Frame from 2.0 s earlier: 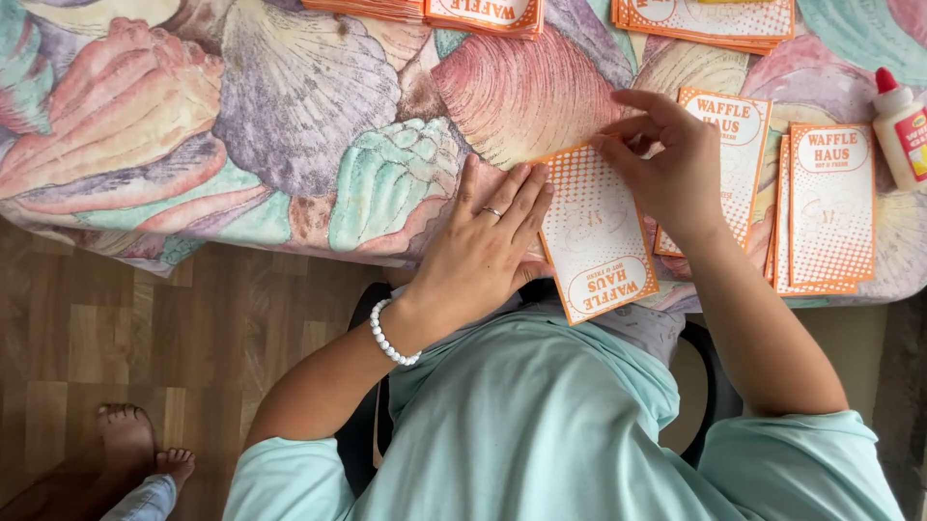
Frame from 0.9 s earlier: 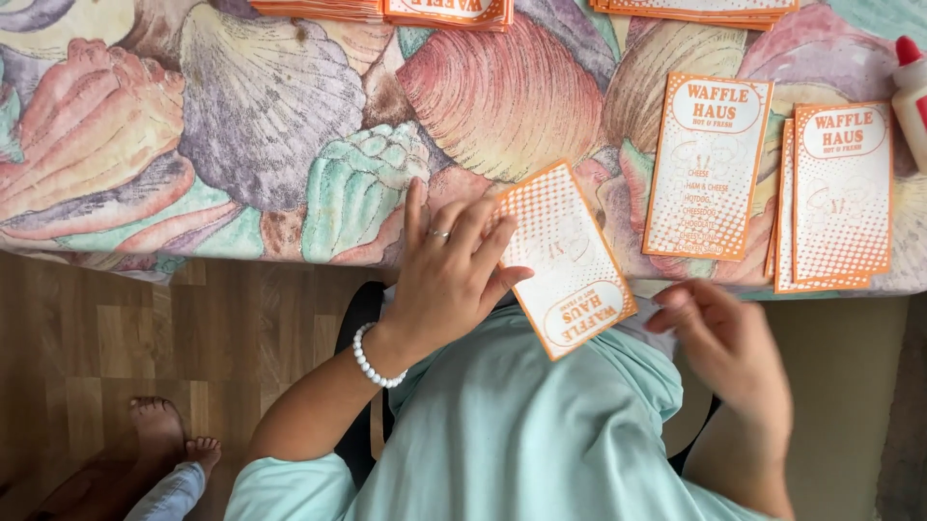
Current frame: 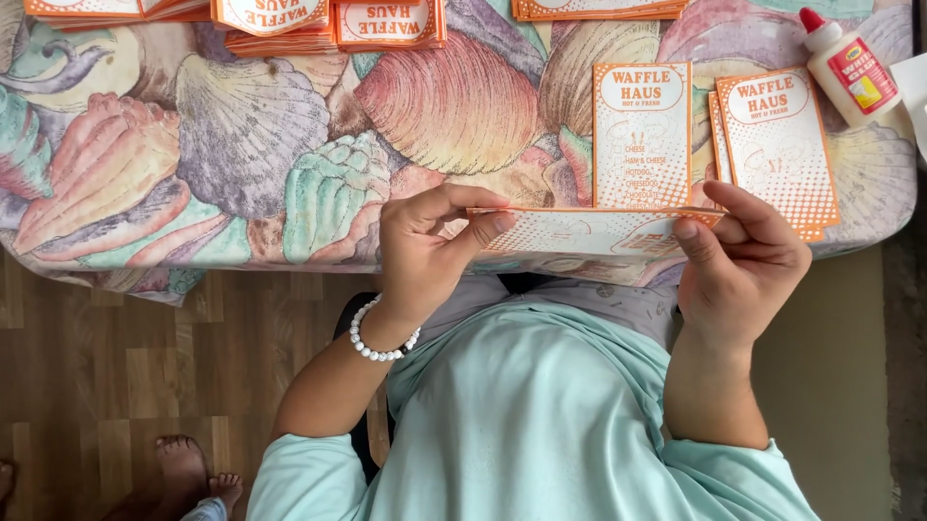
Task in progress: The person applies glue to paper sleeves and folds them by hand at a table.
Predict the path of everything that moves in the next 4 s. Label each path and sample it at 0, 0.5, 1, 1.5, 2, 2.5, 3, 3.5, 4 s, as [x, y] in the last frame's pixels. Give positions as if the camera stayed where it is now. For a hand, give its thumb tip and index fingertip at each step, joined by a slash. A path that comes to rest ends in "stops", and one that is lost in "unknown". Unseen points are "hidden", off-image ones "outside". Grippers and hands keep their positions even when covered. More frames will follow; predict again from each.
orange and white paper sleeve: [594, 232] [517, 191] [496, 166] [493, 144] [500, 153] [512, 153] [542, 203] [679, 166] [809, 124]
left hand: [508, 216]/[500, 206] [426, 169]/[421, 151] [488, 244]/[466, 170] [495, 243]/[467, 155] [497, 247]/[469, 158] [493, 248]/[471, 165] [504, 266]/[505, 255] [657, 301]/[659, 238] [622, 202]/[627, 202]
right hand: [683, 221]/[716, 182] [590, 127]/[603, 97] [508, 147]/[498, 95] [543, 119]/[539, 50] [535, 128]/[510, 88] [581, 100]/[579, 31] [576, 259]/[574, 237] [704, 200]/[741, 144] [821, 149]/[921, 92]

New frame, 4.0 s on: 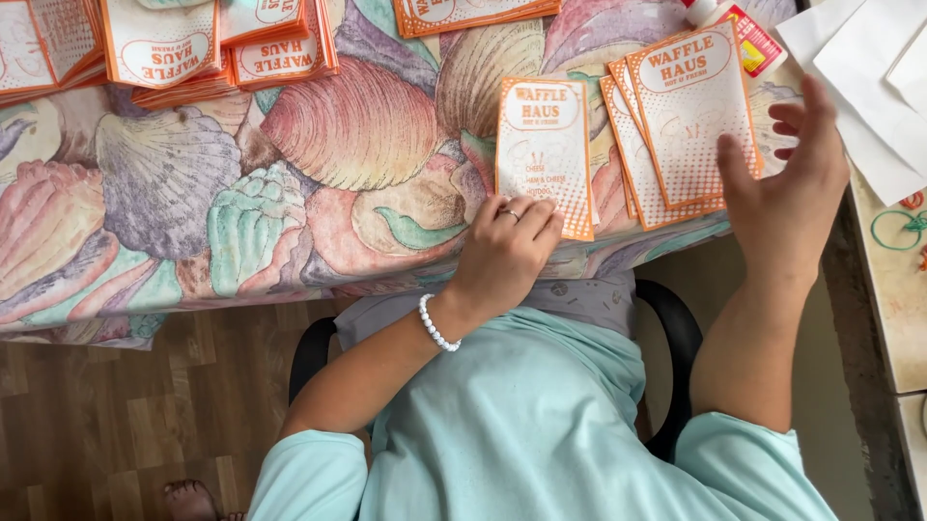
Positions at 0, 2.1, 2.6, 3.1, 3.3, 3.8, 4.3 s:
orange and white paper sleeve with menu text: [545, 159] [486, 147] [488, 160] [493, 158] [492, 153] [486, 145] [490, 145]
white glue bottle with red cap: [746, 36] hidden hidden [883, 211] [594, 200] [521, 202] [515, 202]
left hand: [550, 217]/[555, 216] [486, 282]/[472, 239] [492, 282]/[472, 238] [490, 290]/[472, 243] [484, 287]/[475, 243] [479, 297]/[485, 237] [476, 293]/[482, 236]

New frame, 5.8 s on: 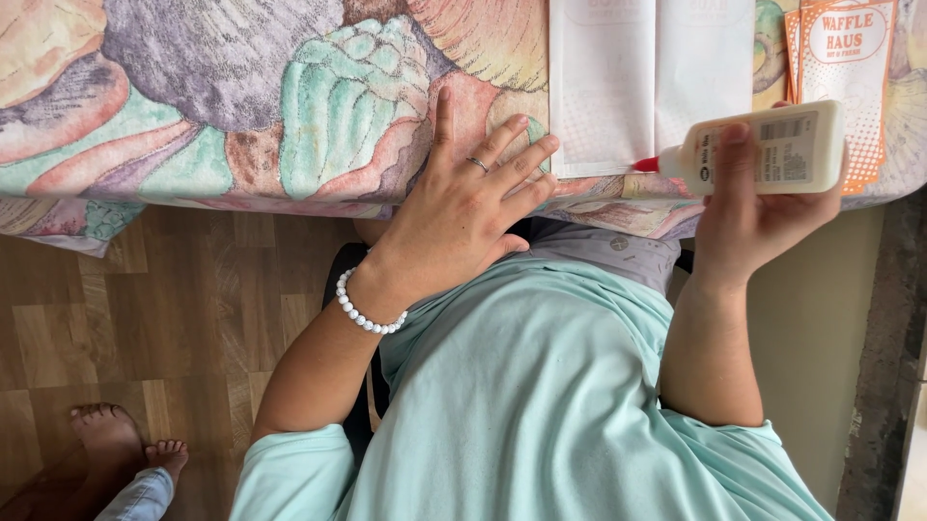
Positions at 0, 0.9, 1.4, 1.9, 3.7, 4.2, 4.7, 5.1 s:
orange and white paper sleeve with menu text: [653, 72] [655, 73] [656, 77] [648, 59] [648, 96] [649, 130] [691, 152] [632, 151]
white glue bottle with red cap: [753, 151] [854, 157] [826, 118] [655, 99] hidden outside [885, 45] [885, 45]
left hand: [524, 250]/[550, 181] [528, 253]/[548, 181] [531, 249]/[549, 180] [538, 253]/[558, 188] [549, 244]/[558, 212] [567, 268]/[544, 227] [612, 308]/[605, 249] [588, 245]/[597, 234]
right hand: [740, 126]/[781, 129] [862, 126]/[889, 139] [829, 93]/[862, 95] [625, 89]/[660, 83] unknown

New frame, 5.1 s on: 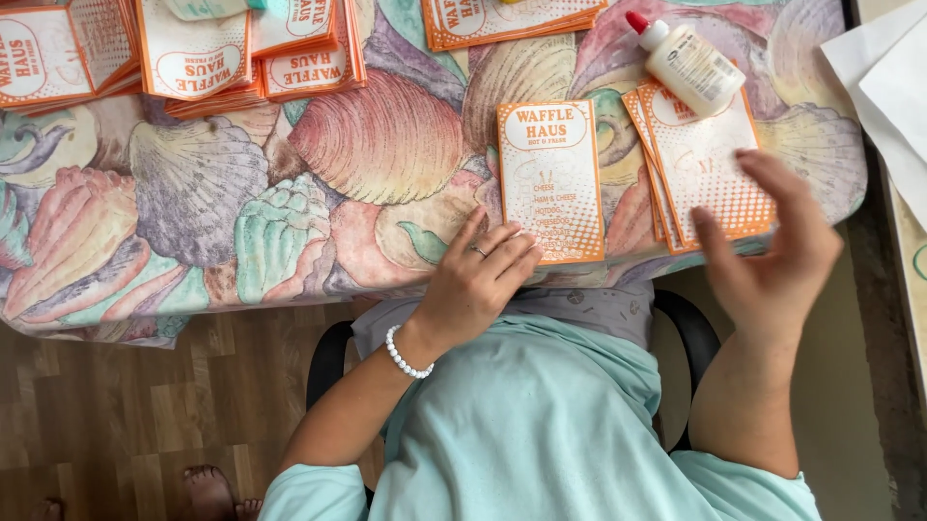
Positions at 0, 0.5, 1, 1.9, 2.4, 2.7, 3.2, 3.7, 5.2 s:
orange and white paper sleeve with menu text: [550, 182] [546, 182] [574, 285] [562, 320] [637, 280] [576, 204] [509, 193] [524, 187] [532, 185]
left hand: [530, 263]/[538, 253] [540, 274]/[538, 243] [534, 314]/[534, 303] [502, 318]/[515, 304] [457, 303]/[460, 268] [482, 223]/[475, 174] [455, 198]/[460, 164] [482, 228]/[487, 177] [482, 230]/[485, 175]
right hand: [704, 203]/[740, 166] [582, 252]/[566, 220] [607, 312]/[696, 228] [626, 311]/[704, 209] [721, 298]/[887, 265] [512, 321]/[499, 310] [512, 234]/[506, 222] [540, 232]/[538, 234] [601, 215]/[593, 219]

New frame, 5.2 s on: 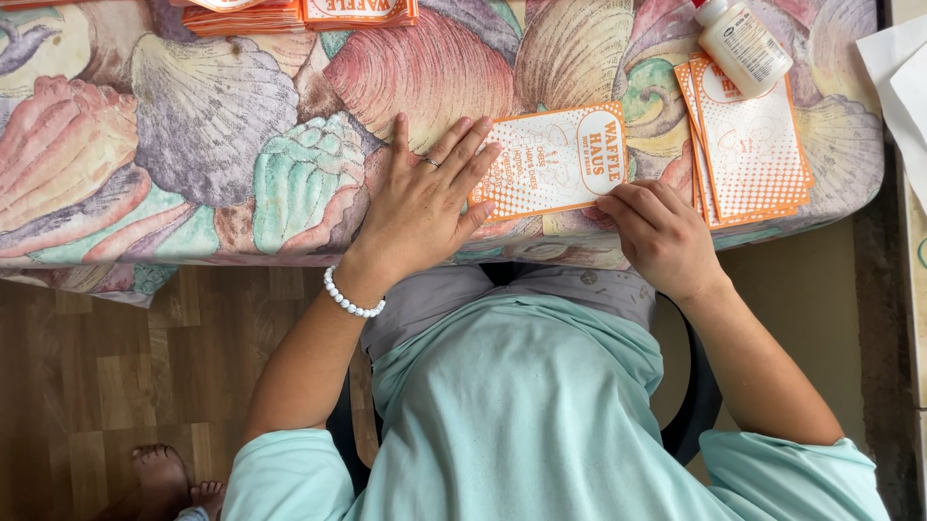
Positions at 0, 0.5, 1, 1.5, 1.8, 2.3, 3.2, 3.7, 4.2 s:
orange and white paper sleeve with menu text: [547, 164] [542, 166] [548, 166] [550, 206] [550, 210] [596, 253] [533, 202] stops
left hand: [493, 205]/[501, 148] [495, 207]/[501, 147] [490, 206]/[495, 147] [512, 266]/[508, 203] [531, 297]/[537, 216] [531, 267]/[542, 258] [554, 207]/[558, 146] [548, 220]/[570, 169] [548, 225]/[570, 171]
right hand: [613, 200]/[604, 203] [513, 179]/[513, 141] [605, 132]/[593, 99] [592, 287]/[580, 279] [594, 258]/[594, 252] [619, 287]/[752, 186] [590, 150]/[629, 84] [593, 204]/[623, 144] [590, 207]/[630, 148]

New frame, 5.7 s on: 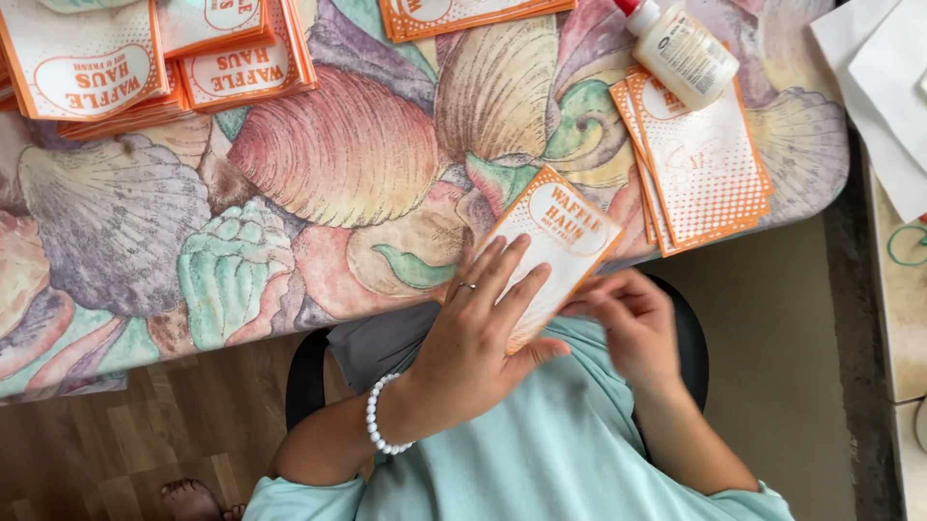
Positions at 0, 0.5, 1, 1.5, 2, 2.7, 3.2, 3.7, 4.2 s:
orange and white paper sleeve with menu text: [539, 260] [700, 177] [664, 191] [661, 226] [657, 223] hidden hidden hidden hidden
small stack of orange and white paper sleeves: [691, 161] [691, 161] [671, 114] [664, 172] [691, 199] [622, 185] [626, 190] [647, 213] [639, 202]
left hand: [568, 347]/[547, 267] [592, 237]/[573, 170] [670, 154]/[601, 88] [646, 188]/[611, 112] [660, 216]/[614, 108] [592, 210]/[578, 133] [573, 192]/[568, 170] [580, 230]/[574, 233] [554, 255]/[546, 259]
right hand: [584, 295]/[588, 300] [745, 178]/[808, 120] [672, 166]/[745, 108] [666, 197]/[697, 183] [661, 229]/[702, 214] [589, 212]/[665, 126] [715, 197]/[684, 185] [722, 184]/[680, 172] [746, 165]/[707, 138]

